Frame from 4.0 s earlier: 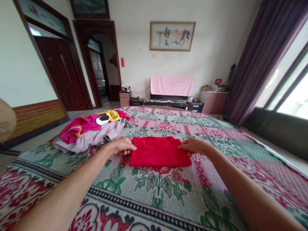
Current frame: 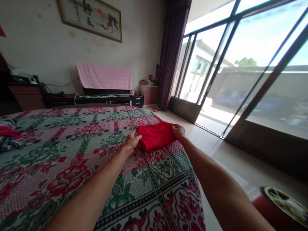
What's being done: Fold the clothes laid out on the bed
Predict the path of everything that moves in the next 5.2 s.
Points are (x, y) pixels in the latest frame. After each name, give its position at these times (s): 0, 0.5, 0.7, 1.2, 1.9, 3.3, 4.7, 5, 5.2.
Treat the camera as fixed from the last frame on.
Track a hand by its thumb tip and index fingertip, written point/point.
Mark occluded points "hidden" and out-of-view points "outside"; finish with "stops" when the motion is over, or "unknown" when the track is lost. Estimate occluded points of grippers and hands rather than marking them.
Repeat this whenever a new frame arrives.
magenta shirt with yellow print: (7, 132) (7, 132) (7, 132) (7, 132) (7, 132) outside (40, 158) (37, 160) (33, 161)
left hand: (142, 137)/(140, 131) (143, 137)/(144, 134) (139, 138)/(140, 134) (70, 159)/(73, 160) outside/(1, 185) (6, 176)/(27, 165) outside outside/(5, 186) outside/(5, 183)
right hand: (172, 126)/(171, 126) (173, 130)/(173, 128) (168, 128)/(166, 125) (112, 147)/(112, 148) (54, 162)/(55, 167) (35, 156)/(37, 161) (100, 138)/(101, 131) unknown

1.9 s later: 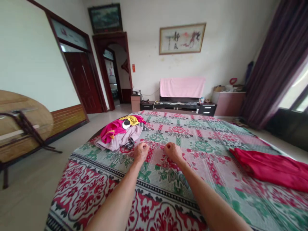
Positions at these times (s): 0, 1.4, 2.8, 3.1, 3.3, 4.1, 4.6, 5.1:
magenta shirt with yellow print: (120, 126) (142, 133) (163, 141) (162, 142) (161, 142) (173, 143) (171, 141) (174, 143)
left hand: (148, 146)/(148, 148) (159, 145)/(165, 143) (147, 147)/(150, 147) (148, 149)/(151, 149) (149, 148)/(152, 148) (147, 147)/(150, 146) (147, 146)/(149, 146) (140, 143)/(142, 138)
right hand: (167, 147)/(166, 150) (166, 140)/(164, 142) (196, 141)/(194, 136) unknown

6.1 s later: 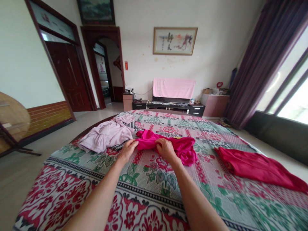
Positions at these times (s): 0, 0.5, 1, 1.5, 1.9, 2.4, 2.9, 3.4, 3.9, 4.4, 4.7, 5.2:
magenta shirt with yellow print: (166, 145) (167, 146) (166, 147) (166, 146) (167, 146) (167, 146) (166, 147) (166, 147) (157, 145) (157, 145) (156, 145) (160, 146)
left hand: (138, 142)/(140, 142) (138, 142)/(137, 141) (138, 140)/(137, 139) (139, 141)/(138, 140) (140, 140)/(139, 138) (143, 142)/(143, 141) (142, 143)/(143, 137) (137, 139)/(138, 138) (126, 139)/(128, 138) (124, 138)/(125, 137) (121, 137)/(120, 137) (137, 135)/(138, 133)
right hand: (158, 145)/(154, 143) (158, 142)/(154, 140) (145, 149)/(144, 146) (144, 148)/(142, 145) (147, 143)/(146, 144) (149, 143)/(146, 144) (149, 143)/(147, 143) (152, 142)/(149, 143) (177, 149)/(176, 146) (184, 151)/(181, 149) (184, 152)/(182, 150) (183, 149)/(181, 147)

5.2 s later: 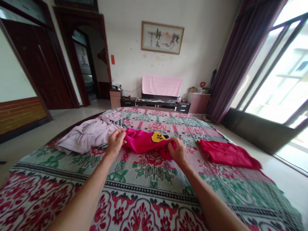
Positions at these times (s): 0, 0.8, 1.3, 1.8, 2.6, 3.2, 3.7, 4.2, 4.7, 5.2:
magenta shirt with yellow print: (148, 142) (153, 143) (151, 144) (155, 142) (153, 135) (153, 135) (153, 137) (156, 137) stops
left hand: (125, 132)/(126, 130) (136, 152)/(134, 138) (134, 147)/(136, 148) (126, 127)/(128, 128) (134, 144)/(133, 141) (133, 138)/(133, 140) (128, 133)/(126, 129) (131, 142)/(130, 132) (128, 134)/(129, 125) (131, 136)/(131, 127)
right hand: (170, 143)/(168, 142) (175, 140)/(175, 139) (169, 151)/(166, 149) (185, 134)/(179, 137) (166, 148)/(168, 136) (169, 143)/(167, 142) (184, 137)/(183, 136) (161, 148)/(158, 144) (162, 149)/(159, 147) (162, 149)/(159, 147)

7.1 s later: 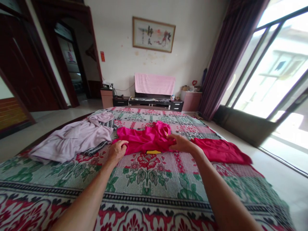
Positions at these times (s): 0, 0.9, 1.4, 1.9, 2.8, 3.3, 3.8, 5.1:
magenta shirt with yellow print: (145, 139) (146, 140) (152, 138) (151, 139) (150, 142) (150, 156) (154, 115) (154, 145)
left hand: (124, 145)/(128, 143) (123, 143)/(126, 140) (107, 138)/(108, 134) (111, 137)/(111, 138) (126, 145)/(126, 146) (142, 140)/(144, 142) (125, 109)/(126, 108) (115, 135)/(118, 135)
right hand: (172, 147)/(167, 141) (171, 145)/(166, 146) (193, 129)/(189, 128) (187, 139)/(187, 141) (171, 145)/(172, 149) (163, 134)/(163, 137) (187, 110)/(185, 109) (188, 143)/(187, 145)

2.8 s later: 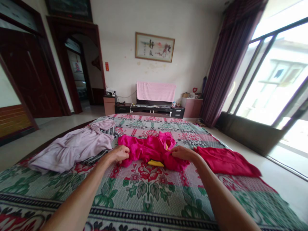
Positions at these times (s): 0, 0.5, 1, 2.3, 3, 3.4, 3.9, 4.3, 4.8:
magenta shirt with yellow print: (151, 151) (151, 166) (155, 123) (156, 154) (154, 159) (157, 180) (155, 101) (150, 130) (148, 135)
left hand: (127, 153)/(126, 155) (142, 149)/(144, 151) (126, 116)/(128, 116) (116, 144)/(119, 144) (129, 159)/(130, 161) (139, 183)/(143, 182) (130, 104)/(130, 100) (120, 133)/(122, 132) (118, 140)/(120, 138)
right hand: (173, 154)/(174, 158) (164, 142)/(164, 145) (189, 118)/(186, 117) (190, 152)/(190, 154) (178, 160)/(179, 163) (172, 185)/(167, 186) (183, 102)/(181, 100) (182, 138)/(179, 135) (178, 143)/(177, 143)

